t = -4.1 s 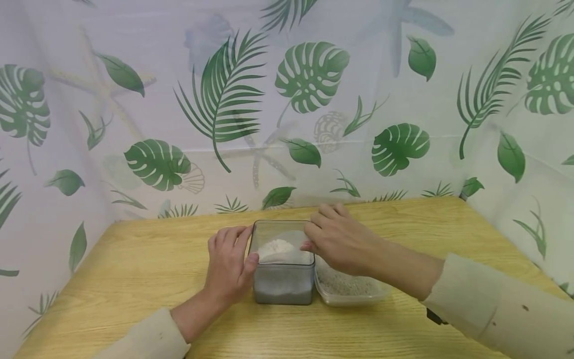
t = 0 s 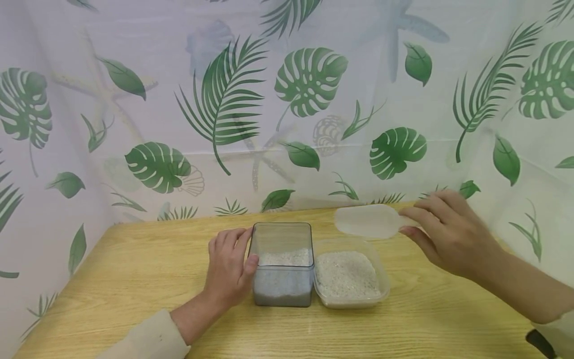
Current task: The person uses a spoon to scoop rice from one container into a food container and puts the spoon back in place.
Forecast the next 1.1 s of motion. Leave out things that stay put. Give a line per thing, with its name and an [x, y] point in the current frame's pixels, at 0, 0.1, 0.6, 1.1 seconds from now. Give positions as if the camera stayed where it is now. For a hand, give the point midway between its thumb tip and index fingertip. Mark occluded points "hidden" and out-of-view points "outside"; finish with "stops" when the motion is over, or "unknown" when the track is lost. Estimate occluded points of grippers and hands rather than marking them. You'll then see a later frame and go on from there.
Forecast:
translucent plastic scoop: [370, 221] [355, 219] [292, 238] [284, 253]
right hand: [400, 219] [385, 215] [315, 224] [304, 237]

